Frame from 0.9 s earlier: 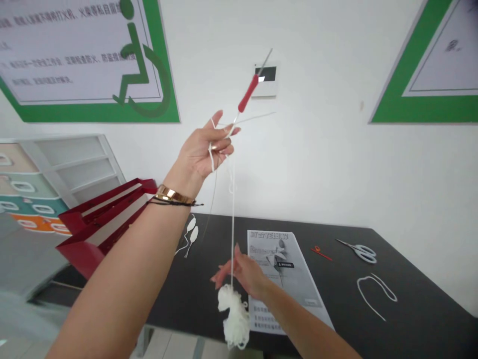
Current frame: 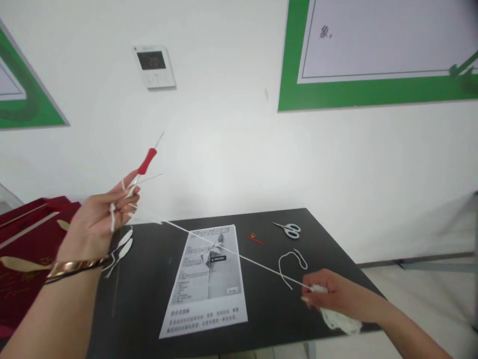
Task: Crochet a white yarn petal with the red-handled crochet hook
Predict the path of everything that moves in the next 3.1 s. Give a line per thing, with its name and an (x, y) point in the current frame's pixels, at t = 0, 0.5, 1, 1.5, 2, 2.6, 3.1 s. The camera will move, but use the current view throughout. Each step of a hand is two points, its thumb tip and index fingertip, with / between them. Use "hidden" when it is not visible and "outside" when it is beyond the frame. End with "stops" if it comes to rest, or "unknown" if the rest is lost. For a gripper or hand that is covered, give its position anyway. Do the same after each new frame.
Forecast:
red-handled crochet hook: (147, 162) (162, 241) (174, 245) (169, 234) (167, 234) stops
small white yarn bundle: (338, 314) (289, 285) (256, 266) (230, 251) (228, 243) stops
unfinished white crochet petal: (125, 198) (139, 262) (157, 269) (154, 262) (151, 264) stops
left hand: (137, 198)/(140, 168) (148, 259)/(156, 222) (161, 265)/(170, 233) (153, 248)/(161, 243) stops
right hand: (304, 295)/(308, 306) (230, 253)/(228, 254) (231, 253)/(230, 252) (223, 260)/(217, 235) outside (194, 350)/(192, 333) unknown

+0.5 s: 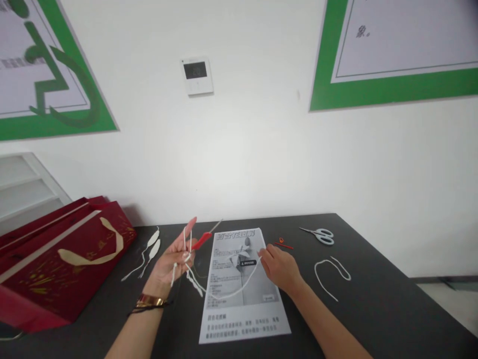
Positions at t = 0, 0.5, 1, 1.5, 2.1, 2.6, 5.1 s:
small white yarn bundle: (332, 297) (291, 274) (260, 256) (257, 248) stops
unfinished white crochet petal: (183, 260) (193, 270) (190, 262) (187, 264) (186, 264) (186, 263) (174, 279)
left hand: (192, 258)/(194, 222) (199, 265)/(201, 234) (188, 248)/(195, 243) (185, 249)/(192, 245) (186, 249)/(192, 245) (185, 249)/(191, 244) (177, 254)/(189, 245)
right hand: (264, 257)/(261, 258) (265, 258)/(263, 257) (259, 265)/(251, 237) outside outside/(223, 344) unknown

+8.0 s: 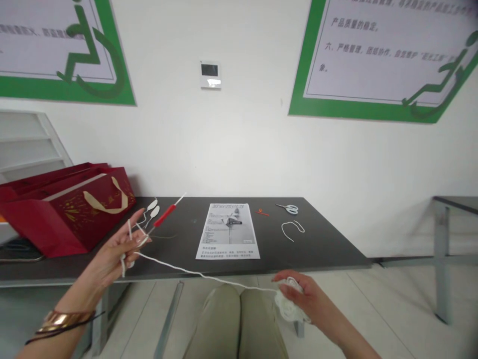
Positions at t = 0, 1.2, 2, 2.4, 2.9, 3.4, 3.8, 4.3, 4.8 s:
red-handled crochet hook: (165, 215) (227, 216) (228, 210) hidden hidden hidden hidden (229, 212) (229, 212)
small white yarn bundle: (290, 301) (237, 221) (238, 216) (242, 214) (239, 214) (239, 211) (243, 214) (248, 219) (250, 225)
unfinished white crochet petal: (136, 246) (215, 224) (217, 217) hidden hidden hidden hidden hidden hidden
left hand: (148, 243)/(142, 212) (220, 212)/(219, 209) (225, 209)/(225, 206) (234, 211)/(235, 208) (234, 215)/(235, 211) (227, 218)/(227, 219) (236, 217)/(235, 213) (234, 210)/(235, 208) (227, 207)/(231, 206)
right hand: (278, 283)/(273, 281) (235, 220)/(234, 216) (237, 215)/(238, 211) (237, 214)/(240, 208) (241, 216)/(241, 212) (243, 213)/(239, 208) (240, 216)/(242, 208) (248, 222)/(245, 214) (253, 224)/(253, 219)

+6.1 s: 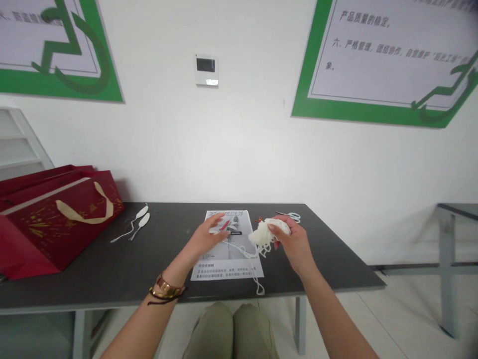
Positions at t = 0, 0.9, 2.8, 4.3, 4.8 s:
small white yarn bundle: (267, 233) (266, 228) (403, 206) hidden (423, 190)
right hand: (269, 224)/(272, 221) (277, 219)/(271, 217) (392, 199)/(387, 198) unknown

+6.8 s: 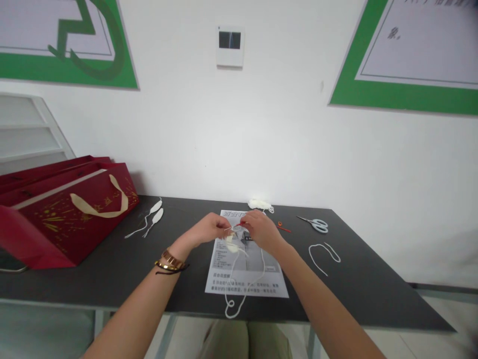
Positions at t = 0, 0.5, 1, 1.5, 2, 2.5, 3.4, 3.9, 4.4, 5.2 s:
red-handled crochet hook: (243, 224) (257, 273) (270, 313) (269, 307) (272, 300) (280, 294) (295, 295) (321, 264) (311, 274) (298, 298)
unfinished white crochet petal: (232, 244) (245, 275) (259, 303) (261, 302) (268, 310) (255, 297) (265, 289) (284, 253) (273, 278) (261, 309)
left hand: (232, 234)/(234, 230) (247, 257)/(243, 264) (260, 279)/(252, 290) (262, 279)/(253, 290) (263, 285)/(253, 297) (258, 292)/(257, 291) (231, 295)/(235, 299) (194, 281)/(176, 326) (218, 245)/(222, 236) (222, 245)/(238, 236)
right hand: (241, 225)/(239, 225) (252, 279)/(245, 260) (263, 280)/(252, 274) (260, 282)/(255, 267) (265, 278)/(258, 276) (267, 275)/(263, 277) (279, 278)/(275, 275) (299, 250)/(295, 247) (287, 261)/(283, 262) (273, 285)/(268, 289)

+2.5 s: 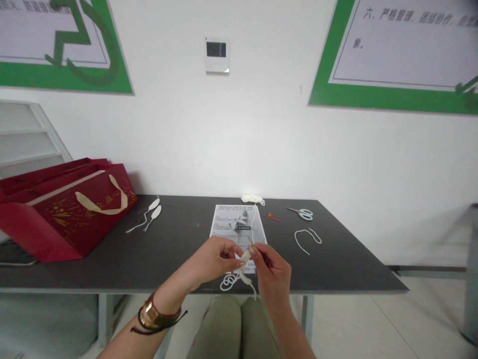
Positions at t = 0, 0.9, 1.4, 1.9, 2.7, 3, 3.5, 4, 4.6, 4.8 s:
red-handled crochet hook: (259, 257) (270, 256) (288, 232) (276, 236) (268, 254) (273, 259) (269, 258) (267, 263) (258, 269) (262, 267)
unfinished white crochet petal: (243, 267) (251, 260) (267, 230) (256, 247) (245, 269) (251, 274) (250, 271) (249, 281) (244, 281) (249, 274)
left hand: (244, 260)/(245, 262) (221, 259)/(225, 263) (192, 255)/(178, 289) (212, 227)/(215, 222) (212, 221)/(225, 213) (237, 235)/(233, 259) (263, 263)/(257, 229) (256, 271)/(255, 234) (252, 272)/(254, 231) (254, 268)/(245, 233)
right hand: (252, 248)/(249, 250) (261, 249)/(258, 248) (277, 226)/(274, 224) (264, 231)/(262, 234) (254, 250)/(251, 254) (259, 254)/(257, 255) (259, 253)/(255, 257) (258, 256)/(256, 263) (250, 270)/(246, 266) (253, 262)/(249, 266)

